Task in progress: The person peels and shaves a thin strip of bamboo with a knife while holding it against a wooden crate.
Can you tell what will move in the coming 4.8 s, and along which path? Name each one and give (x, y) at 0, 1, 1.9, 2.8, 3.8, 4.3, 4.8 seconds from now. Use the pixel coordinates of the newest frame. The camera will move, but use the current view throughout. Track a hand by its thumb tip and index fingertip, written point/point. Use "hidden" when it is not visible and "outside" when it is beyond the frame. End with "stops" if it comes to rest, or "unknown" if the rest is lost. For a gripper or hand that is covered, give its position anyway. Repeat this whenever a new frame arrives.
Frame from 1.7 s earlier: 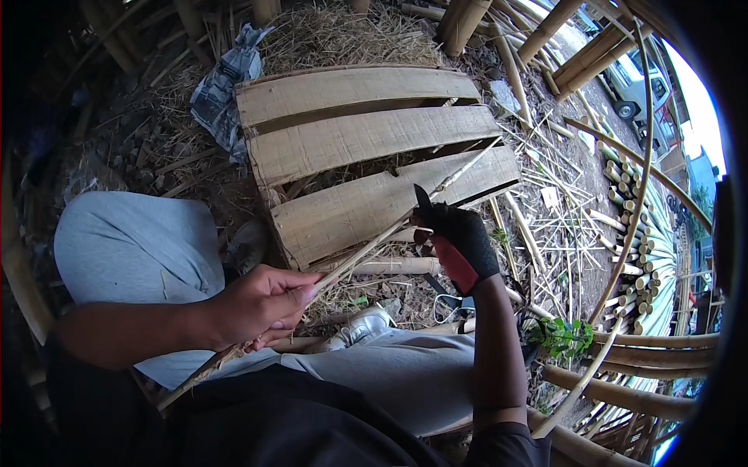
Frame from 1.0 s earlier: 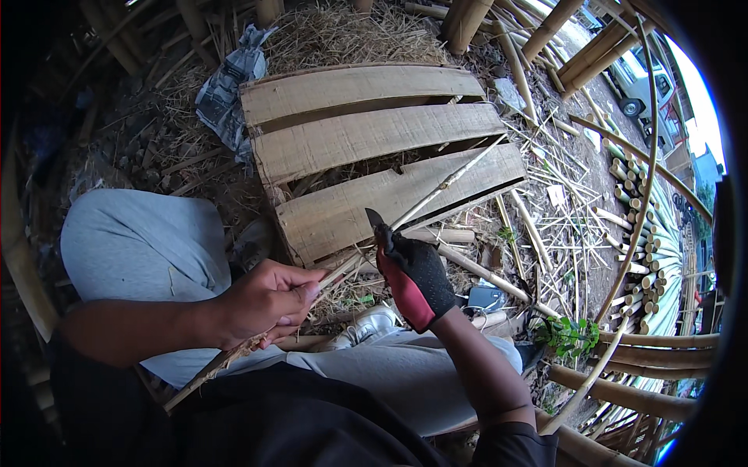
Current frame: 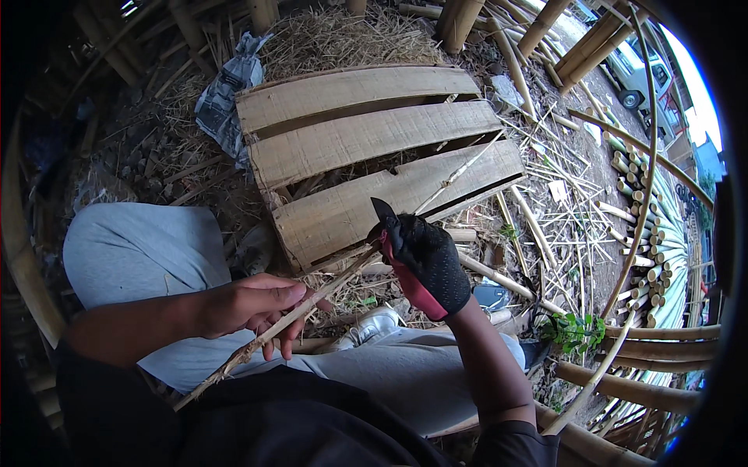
thin bamboo strip: (358, 264) (357, 237) (344, 250) (344, 252) (344, 255) (343, 251) (333, 229)
small knife: (389, 222) (449, 178) (375, 221) (382, 217) (377, 223) (368, 245) (396, 273)
left hand: (302, 277)/(324, 294) (284, 268)/(292, 298) (289, 264)/(300, 297) (288, 262)/(304, 299) (297, 269)/(307, 301) (296, 263)/(307, 296) (287, 248)/(303, 281)
right hand: (386, 243)/(381, 231) (452, 187)/(446, 192) (380, 233)/(373, 224) (398, 217)/(389, 237) (366, 237)/(366, 215) (386, 217)/(376, 274) (412, 275)/(410, 268)

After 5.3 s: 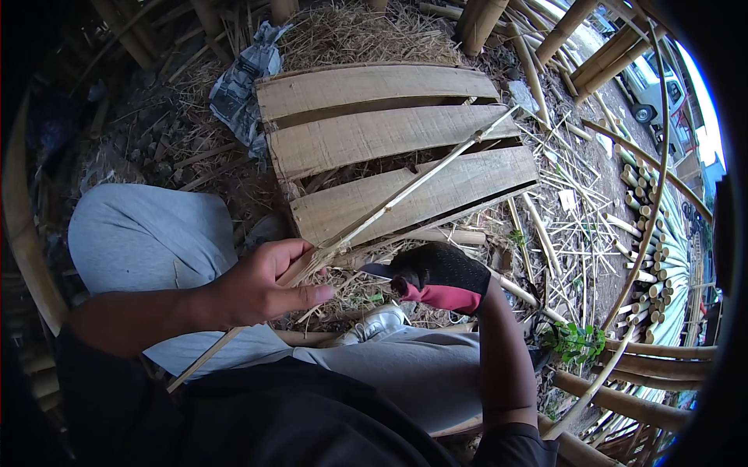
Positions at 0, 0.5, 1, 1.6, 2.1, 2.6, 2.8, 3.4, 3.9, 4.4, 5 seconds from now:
thin bamboo strip: (356, 229) (353, 236) (349, 242) (351, 238) (360, 239) (362, 242) (362, 243) (360, 248) (361, 247) (364, 240) (365, 232)
small knife: (387, 272) (358, 309) (349, 317) (355, 312) (422, 206) (394, 212) (393, 212) (385, 226) (433, 207) (400, 204) (389, 199)
left hand: (334, 283)/(328, 273) (337, 314)/(330, 276) (339, 313)/(341, 274) (334, 312)/(333, 273) (310, 243)/(329, 280) (319, 258)/(331, 291) (322, 258)/(330, 290) (325, 269)/(322, 290) (321, 254)/(331, 287) (322, 251)/(332, 286) (320, 257)/(312, 288)
right hand: (389, 275)/(378, 263) (357, 274)/(335, 288) (334, 276)/(323, 300) (352, 286)/(332, 276) (417, 214)/(414, 228) (392, 231)/(390, 234) (385, 231)/(381, 215) (393, 219)/(365, 247) (415, 226)/(418, 216) (409, 234)/(394, 189) (389, 227)/(390, 189)

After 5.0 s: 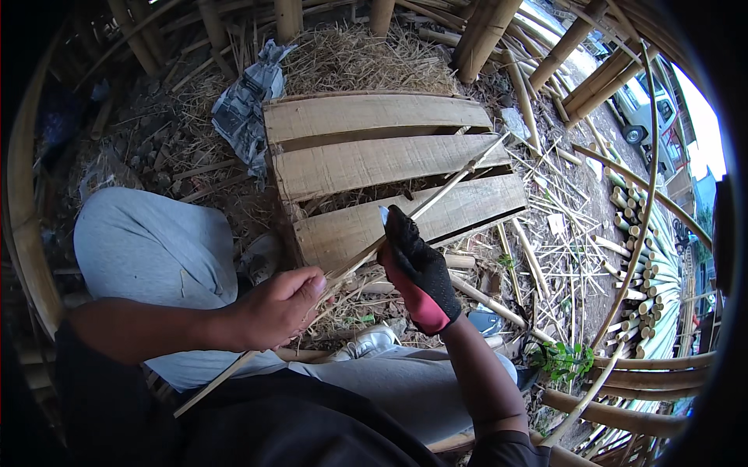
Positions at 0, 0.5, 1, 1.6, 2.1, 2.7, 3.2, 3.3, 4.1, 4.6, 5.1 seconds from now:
thin bamboo strip: (367, 253) (365, 256) (366, 260) (366, 255) (366, 260) (366, 262) (357, 254) (345, 238) (363, 250) (360, 249) (366, 255)
small knife: (388, 224) (387, 227) (390, 241) (393, 239) (388, 242) (394, 238) (419, 283) (415, 295) (393, 232) (399, 225) (393, 233)
left hand: (326, 275)/(316, 304) (328, 280)/(318, 302) (331, 278)/(325, 303) (325, 266)/(336, 299) (328, 276)/(328, 301) (331, 280)/(330, 300) (326, 267)/(333, 296) (317, 248)/(330, 279) (324, 261)/(335, 296) (325, 259)/(340, 291) (328, 263)/(340, 297)
right hand: (387, 250)/(389, 215) (379, 241)/(378, 225) (398, 244)/(383, 234) (400, 237)/(396, 247) (383, 250)/(380, 232) (402, 227)/(396, 259) (429, 244)/(420, 302) (423, 257)/(414, 314) (393, 246)/(388, 258) (401, 235)/(384, 250) (394, 238)/(392, 258)

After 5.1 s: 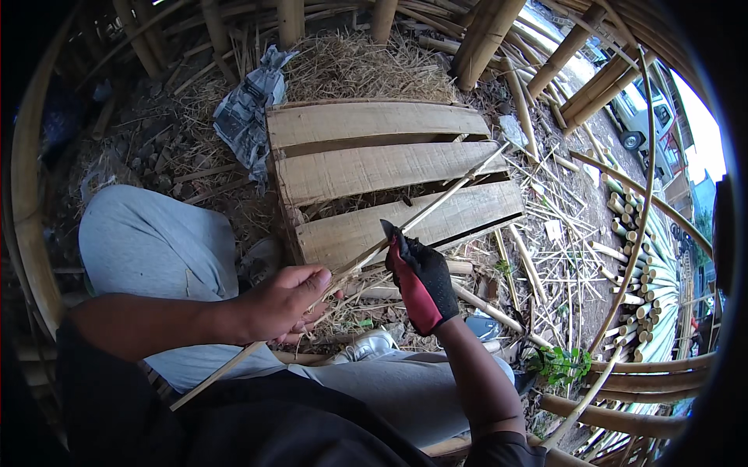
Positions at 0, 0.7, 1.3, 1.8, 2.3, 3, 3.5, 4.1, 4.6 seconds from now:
thin bamboo strip: (366, 257) (366, 264) (364, 258) (353, 232) (364, 256) (367, 266) (373, 283) (365, 274) (366, 287)
small knife: (392, 237) (391, 241) (389, 268) (387, 290) (397, 233) (388, 246) (396, 283) (378, 257) (396, 274)
left hand: (330, 264)/(341, 298) (332, 279)/(331, 301) (327, 262)/(336, 295) (314, 241)/(335, 273) (327, 263)/(340, 294) (333, 283)/(325, 308) (340, 292)/(342, 314) (332, 291)/(332, 303) (336, 294)/(338, 313)
right hand: (393, 241)/(390, 261) (397, 231)/(386, 263) (423, 311)/(399, 321) (393, 292)/(386, 294) (394, 242)/(389, 260) (382, 245)/(372, 270) (401, 265)/(402, 301) (369, 260)/(362, 264) (379, 288)/(388, 310)

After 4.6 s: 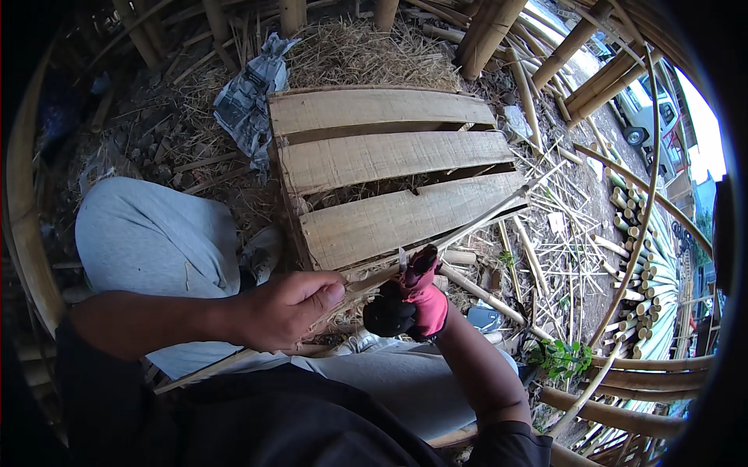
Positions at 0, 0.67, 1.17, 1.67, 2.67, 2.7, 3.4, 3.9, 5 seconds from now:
thin bamboo strip: (374, 279) (367, 250) (369, 255) (367, 252) (370, 252) (369, 253) (369, 251) (370, 248) (361, 260)
small knife: (403, 266) (381, 241) (368, 250) (373, 247) (386, 244) (386, 245) (407, 226) (387, 245) (377, 252)
left hand: (343, 287)/(344, 306) (336, 264)/(335, 282) (338, 270)/(328, 289) (335, 272)/(322, 283) (338, 260)/(345, 286) (339, 263)/(341, 288) (337, 260)/(341, 285) (342, 271)/(339, 295) (336, 281)/(326, 305)
right hand: (386, 280)/(394, 302) (385, 244)/(383, 232) (372, 261)/(360, 227) (380, 229)/(360, 240) (372, 255)/(367, 244) (370, 257)/(363, 242) (410, 230)/(389, 230) (395, 248)/(403, 245) (395, 257)/(397, 258)

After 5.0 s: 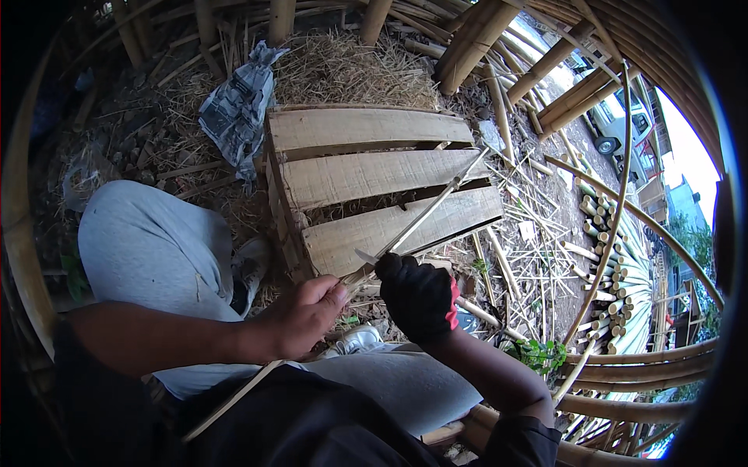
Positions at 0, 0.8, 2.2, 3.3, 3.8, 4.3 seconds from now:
thin bamboo strip: (367, 270) (371, 256) (385, 244) (397, 226) (426, 227) (442, 227)
small knife: (375, 262) (441, 199) (460, 174) (463, 213) (418, 254) (512, 214)
left hand: (347, 289)/(336, 310) (344, 268)/(346, 294) (345, 265)/(346, 289) (361, 245)/(323, 265) (400, 235)/(400, 264) (400, 249)/(394, 272)
right hand: (391, 266)/(394, 267) (449, 205)/(450, 208) (462, 181)/(463, 190) (468, 204)/(495, 182) (430, 256)/(439, 228) (504, 231)/(499, 222)

